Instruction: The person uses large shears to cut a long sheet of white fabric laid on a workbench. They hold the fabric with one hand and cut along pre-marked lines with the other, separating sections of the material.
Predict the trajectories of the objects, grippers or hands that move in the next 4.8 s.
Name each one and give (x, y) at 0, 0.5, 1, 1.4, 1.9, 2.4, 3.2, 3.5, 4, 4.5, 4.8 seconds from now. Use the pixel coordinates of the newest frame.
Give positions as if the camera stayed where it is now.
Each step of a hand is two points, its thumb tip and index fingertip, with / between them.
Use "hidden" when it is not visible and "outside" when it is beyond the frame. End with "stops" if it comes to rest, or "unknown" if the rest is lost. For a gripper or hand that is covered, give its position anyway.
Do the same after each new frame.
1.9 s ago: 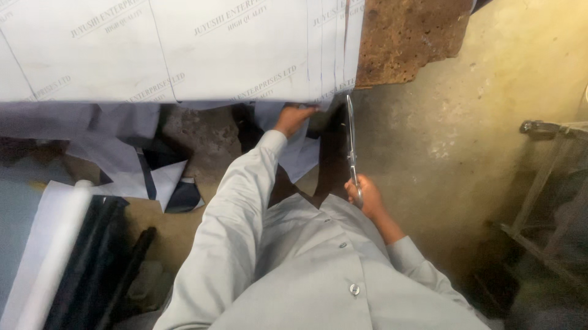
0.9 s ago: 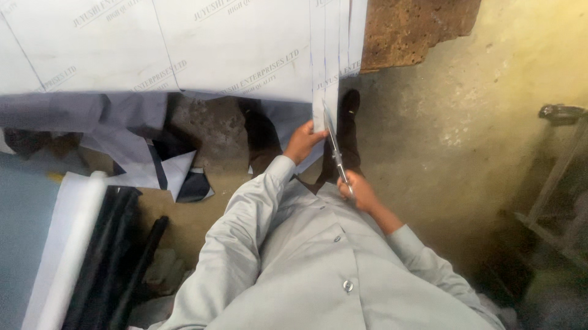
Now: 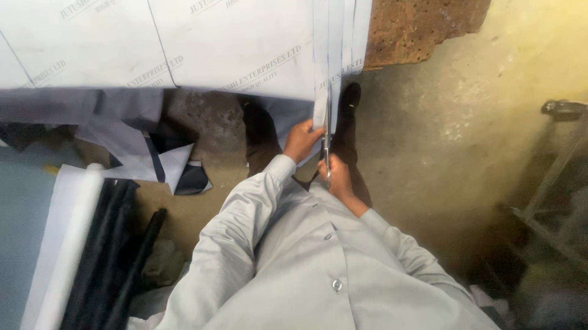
large metal shears: (327, 137) (327, 114) (326, 104) (327, 87) (328, 77) (327, 50) outside outside outside outside outside
white printed fabric sheet: (188, 46) (185, 43) (186, 39) (184, 34) (183, 34) (177, 23) (166, 5) outside outside outside outside
right hand: (319, 161)/(322, 164) (319, 144)/(322, 148) (320, 134)/(323, 140) (320, 123)/(322, 128) (320, 114)/(323, 119) (320, 90)/(324, 98) (319, 45)/(320, 53) (320, 35)/(322, 44) outside/(325, 3) outside outside

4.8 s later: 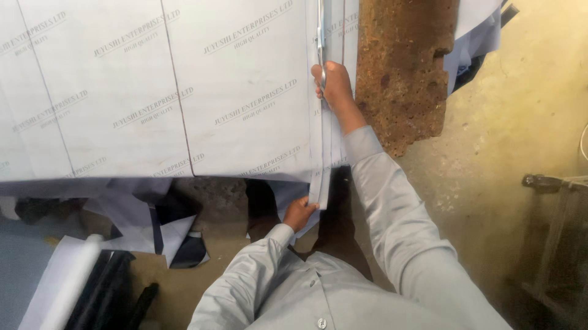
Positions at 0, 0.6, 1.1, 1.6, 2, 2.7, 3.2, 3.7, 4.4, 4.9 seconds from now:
large metal shears: (321, 39) (318, 11) (318, 9) outside outside outside outside outside outside outside
white printed fabric sheet: (182, 89) (177, 83) (171, 77) stops
left hand: (318, 205)/(318, 200) (316, 204)/(318, 197) (311, 117)/(308, 104) (328, 112)/(327, 89) (328, 111)/(326, 88) (327, 110)/(326, 87) (327, 109)/(326, 86) (326, 107)/(325, 84) stops
right hand: (315, 72)/(316, 80) (321, 39)/(317, 46) (312, 42)/(320, 47) (309, 30)/(311, 41) (309, 11)/(312, 21) outside outside outside outside outside

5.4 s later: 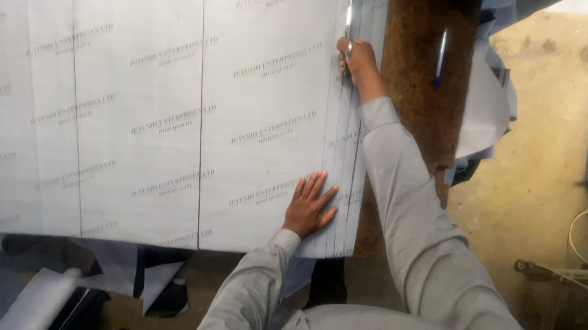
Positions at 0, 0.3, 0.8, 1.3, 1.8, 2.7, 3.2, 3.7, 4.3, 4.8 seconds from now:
large metal shears: (349, 20) (339, 105) (343, 228) (347, 298) (339, 318) (315, 304) (315, 299) (314, 299) (314, 281) (314, 275)
white printed fabric sheet: (188, 124) (188, 124) (188, 124) (208, 200) (209, 205) (216, 228) (213, 223) (213, 220) (213, 216) (213, 213)
left hand: (335, 208)/(336, 187) (328, 205)/(329, 188) (307, 260)/(309, 257) (307, 231)/(308, 226) (298, 255)/(303, 250) (307, 286)/(315, 286) (308, 285)/(315, 284) (306, 283)/(313, 282) (305, 282)/(308, 283) (304, 279)/(307, 277)
right hand: (341, 51)/(340, 51) (333, 124)/(334, 127) (335, 260)/(338, 263) (339, 326)/(341, 329) outside (307, 328)/(308, 324) (306, 323)/(308, 322) (305, 321)/(308, 325) (304, 307)/(307, 309) (305, 300)/(308, 305)

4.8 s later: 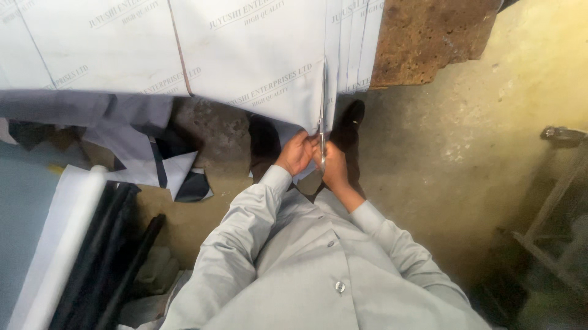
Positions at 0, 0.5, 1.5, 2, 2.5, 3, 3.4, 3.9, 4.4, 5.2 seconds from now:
large metal shears: (322, 121) (324, 101) (324, 75) (325, 54) (325, 34) (326, 22) outside outside outside outside
white printed fabric sheet: (197, 52) (195, 51) (193, 48) (190, 43) (187, 37) (185, 32) (181, 24) (180, 21) (174, 5) (174, 5)
left hand: (312, 129)/(315, 126) (311, 132)/(314, 131) (308, 130)/(309, 131) (309, 130)/(309, 133) (308, 131)/(307, 132) (308, 130)/(310, 129) (308, 131)/(310, 132) (308, 131)/(309, 132) (306, 131)/(308, 131) (338, 77)/(332, 41)
right hand: (314, 147)/(317, 153) (313, 130)/(316, 137) (317, 110)/(319, 117) (316, 92)/(317, 99) (315, 73)/(317, 78) (318, 63)/(319, 70) (318, 40)/(320, 47) (318, 22)/(321, 29) (319, 17)/(320, 25) (317, 9)/(321, 23)

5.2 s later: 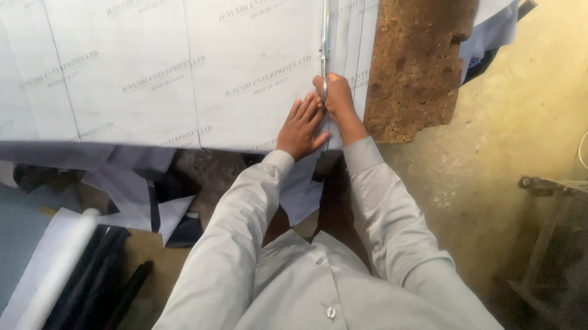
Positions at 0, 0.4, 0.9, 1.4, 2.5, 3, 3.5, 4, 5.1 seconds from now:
large metal shears: (324, 50) (325, 30) (328, 1) outside outside outside outside outside outside
right hand: (315, 80)/(318, 90) (313, 61)/(316, 71) (315, 36)/(318, 45) (317, 18)/(320, 26) outside outside outside outside outside

